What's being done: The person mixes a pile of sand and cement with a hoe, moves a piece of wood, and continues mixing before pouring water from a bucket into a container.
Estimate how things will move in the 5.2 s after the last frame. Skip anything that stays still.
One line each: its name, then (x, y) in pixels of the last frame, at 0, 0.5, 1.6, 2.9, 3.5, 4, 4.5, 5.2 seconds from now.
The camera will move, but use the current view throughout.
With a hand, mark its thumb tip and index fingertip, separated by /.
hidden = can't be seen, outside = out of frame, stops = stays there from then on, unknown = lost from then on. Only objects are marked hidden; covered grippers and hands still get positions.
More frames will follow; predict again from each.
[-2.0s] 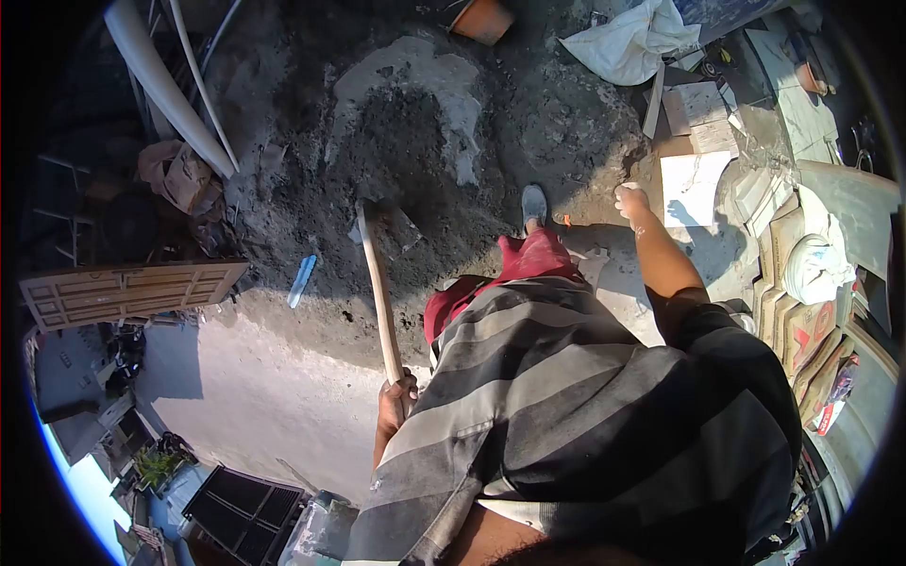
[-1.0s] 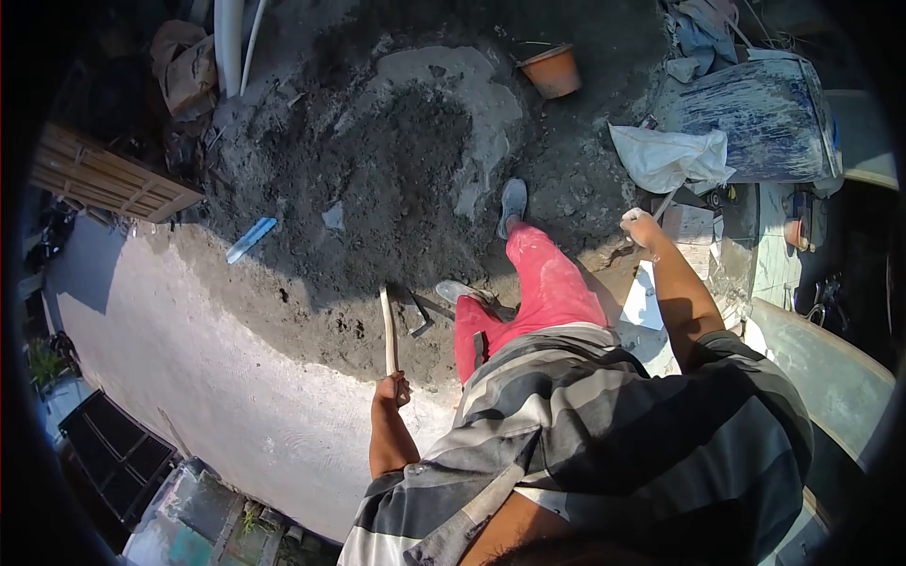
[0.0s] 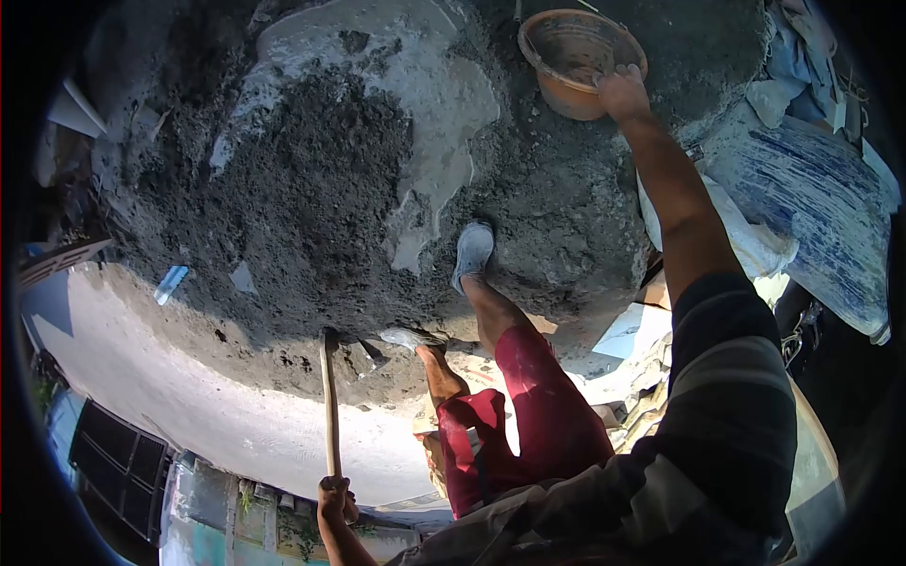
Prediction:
hoe with long wooden handle: (331, 403) (338, 418) (342, 473) (344, 497) (391, 229) outside (428, 73) (409, 146)
orange plastic bucket: (580, 64) (653, 376) hidden hidden hidden (535, 346) stops
left hand: (346, 481)/(344, 484) (335, 477)/(332, 482) (354, 500)/(358, 501) (379, 531)/(383, 523) outside/(447, 559) (379, 121)/(365, 96) (390, 262)/(378, 234) (356, 341)/(345, 315)
right hand: (608, 86)/(603, 82) (644, 421)/(654, 413) (587, 410)/(590, 405) (687, 229)/(683, 206) (354, 194)/(371, 200) outside (428, 29)/(439, 29) (404, 118)/(417, 116)

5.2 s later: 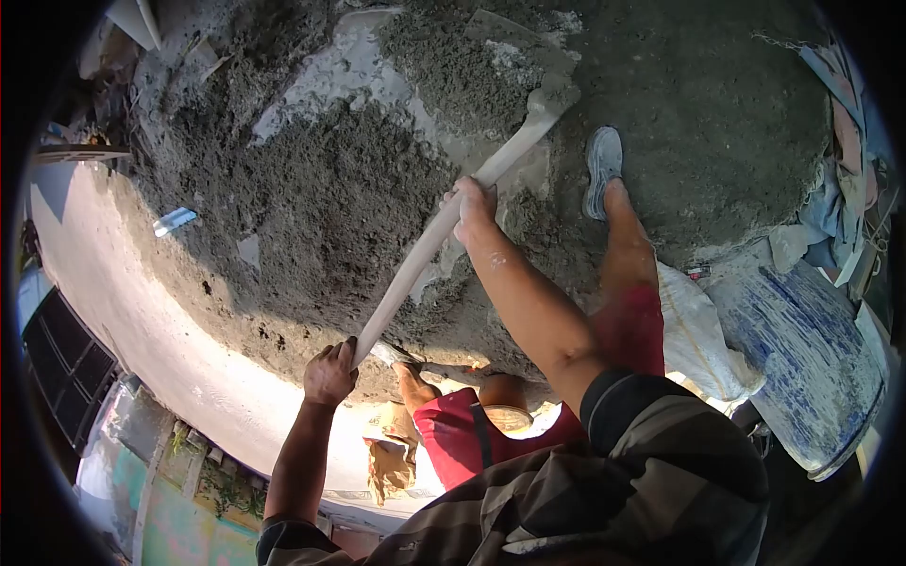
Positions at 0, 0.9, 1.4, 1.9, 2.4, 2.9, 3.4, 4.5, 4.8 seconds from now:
hoe with long wooden handle: (460, 205) (430, 197) (542, 191) (450, 279) (423, 451) (390, 420) (304, 409) (357, 392) (340, 362)
left hand: (356, 363)/(353, 338) (328, 363)/(323, 349) (441, 302)/(442, 292) (366, 408)/(363, 399) outside/(333, 560) (292, 476)/(297, 476) (177, 467)/(188, 464) (215, 423)/(221, 421) (187, 400)/(194, 401)
right hand: (463, 176)/(475, 175) (433, 163)/(450, 166) (574, 130)/(576, 134) (473, 227)/(475, 230) (453, 379)/(456, 379) (443, 363)/(448, 363) (377, 346)/(378, 349) (433, 337)/(436, 340) (421, 309)/(424, 310)

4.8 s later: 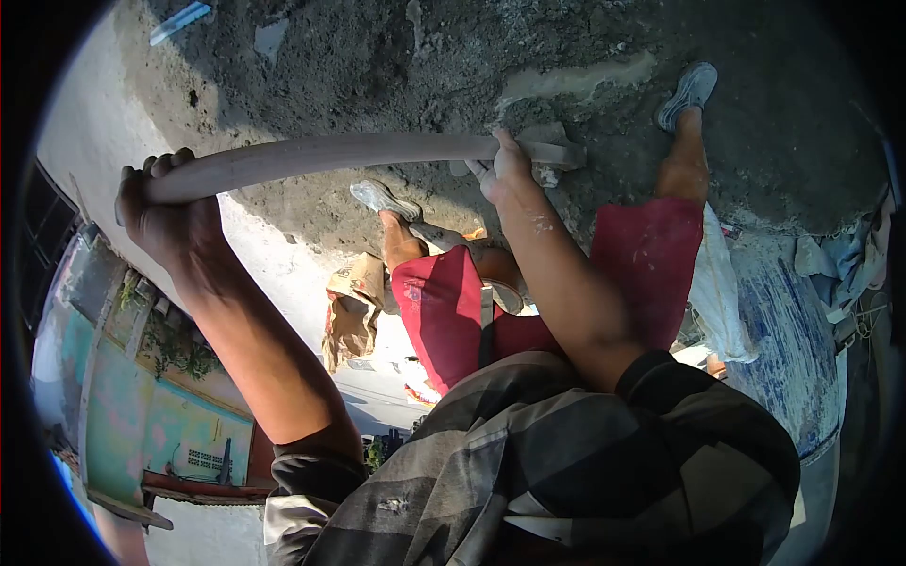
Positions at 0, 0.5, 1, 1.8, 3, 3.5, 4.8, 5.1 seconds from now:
hoe with long wooden handle: (396, 147) (504, 185) (672, 88) (598, 163) outside outside (333, 0) (359, 24)
left hand: (135, 175)/(144, 177) (184, 299)/(187, 294) (539, 168)/(539, 151) (410, 296)/(405, 287) (477, 67)/(463, 50) (507, 149)/(488, 133) (434, 145)/(417, 139) (466, 178)/(448, 171)
right hand: (497, 128)/(493, 133) (539, 160)/(543, 159) (712, 62)/(708, 60) (618, 127)/(622, 129) outside outside outside (359, 30)/(370, 15)

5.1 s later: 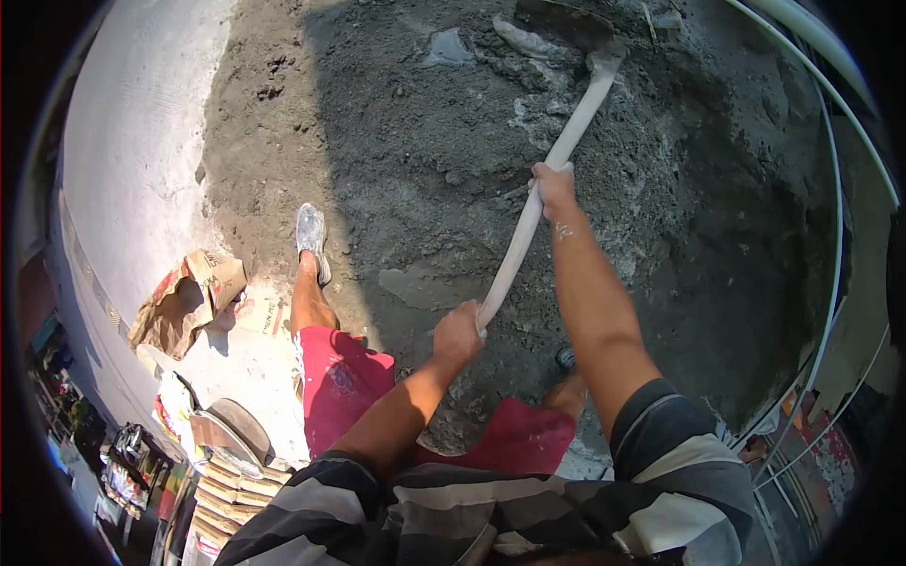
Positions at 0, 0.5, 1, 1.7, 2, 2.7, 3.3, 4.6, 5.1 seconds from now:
hoe with long wooden handle: (549, 173) (518, 181) (523, 287) (463, 313) (543, 326) (558, 312) (647, 282) (588, 293) (629, 331)
left hand: (483, 331)/(476, 315) (464, 356)/(457, 345) (434, 432)/(422, 422) (292, 408)/(290, 402) (372, 388)/(368, 378) (371, 409)/(371, 398) (584, 319)/(583, 307) (440, 384)/(441, 369) (568, 343)/(570, 337)
right hand: (535, 167)/(545, 166) (500, 189)/(508, 180) (479, 326)/(484, 316) (422, 319)/(422, 319) (538, 317)/(538, 315) (532, 330)/(530, 326) (657, 258)/(650, 262) (572, 292)/(573, 296) (639, 308)/(636, 311)

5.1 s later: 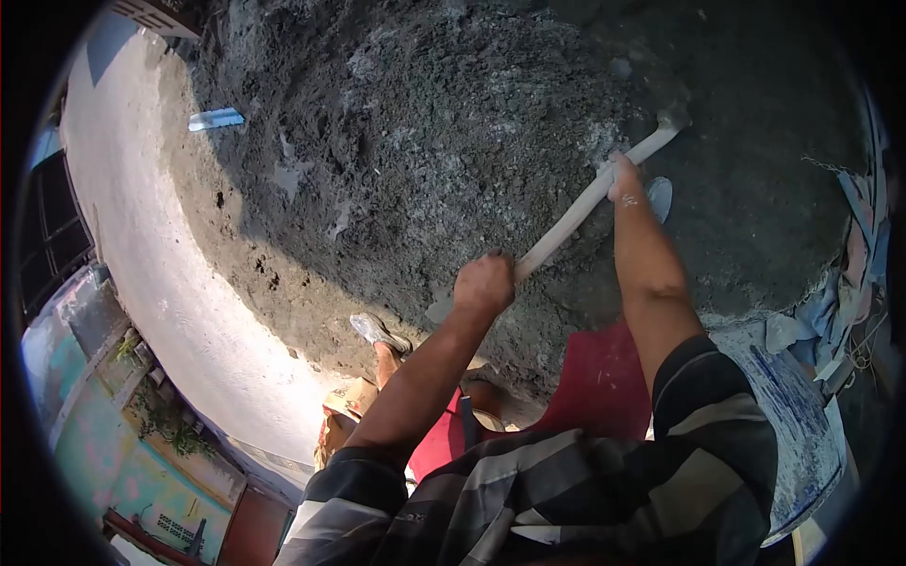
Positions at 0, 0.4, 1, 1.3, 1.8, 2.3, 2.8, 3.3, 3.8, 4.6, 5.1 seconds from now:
hoe with long wooden handle: (592, 197) (513, 250) (419, 223) (400, 302) (336, 334) (271, 384) (215, 335) (239, 351) (236, 336) (326, 362) (286, 365)
left hand: (496, 285)/(494, 279) (417, 396)/(413, 391) (411, 359)/(399, 350) (384, 438)/(377, 439) (348, 429)/(341, 423) (296, 433)/(290, 427) (211, 397)/(204, 389) (191, 380)/(190, 378) (181, 358)/(180, 357) (262, 408)/(260, 400) (217, 384)/(216, 380)
right hand: (605, 155)/(608, 159) (497, 241)/(512, 229) (430, 172)/(445, 168) (387, 309)/(402, 296) (348, 296)/(355, 290) (278, 337)/(290, 327) (252, 282)/(263, 278) (263, 330)/(266, 333) (248, 317)/(251, 319) (334, 343)/(340, 343) (296, 347)/(299, 348)

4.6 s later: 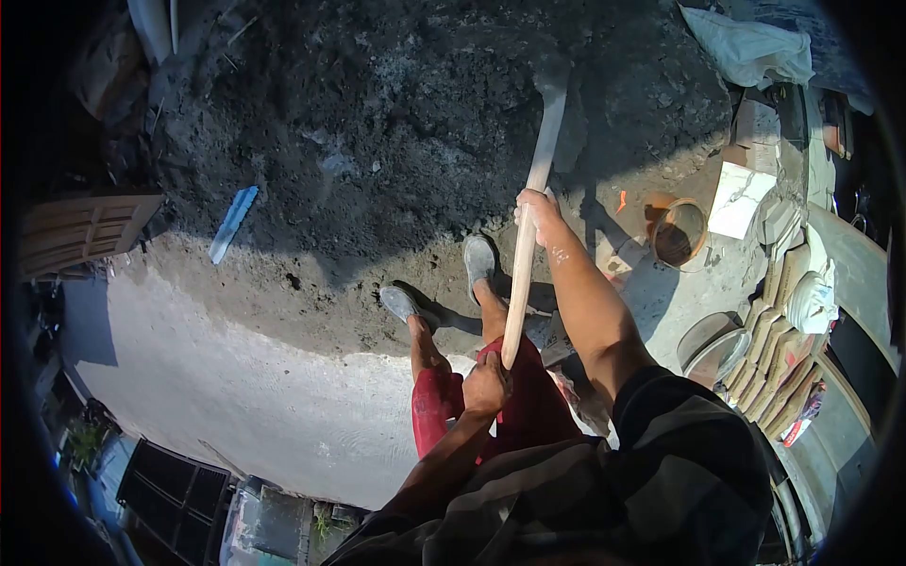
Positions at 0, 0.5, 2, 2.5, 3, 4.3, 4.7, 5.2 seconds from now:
hoe with long wooden handle: (532, 198) (498, 234) (201, 396) (215, 419) (284, 459) hidden hidden hidden
left hand: (505, 369)/(495, 362) (430, 392)/(424, 390) (197, 404)/(187, 393) (184, 415)/(185, 405) (372, 468)/(370, 456) (764, 213)/(758, 192) unknown
right hand: (520, 193)/(524, 193) (489, 227)/(492, 229) (553, 464)/(557, 461) (479, 479)/(480, 473) (592, 474)/(592, 471) (626, 413)/(618, 411) (667, 400)/(660, 402) (750, 418)/(751, 420)

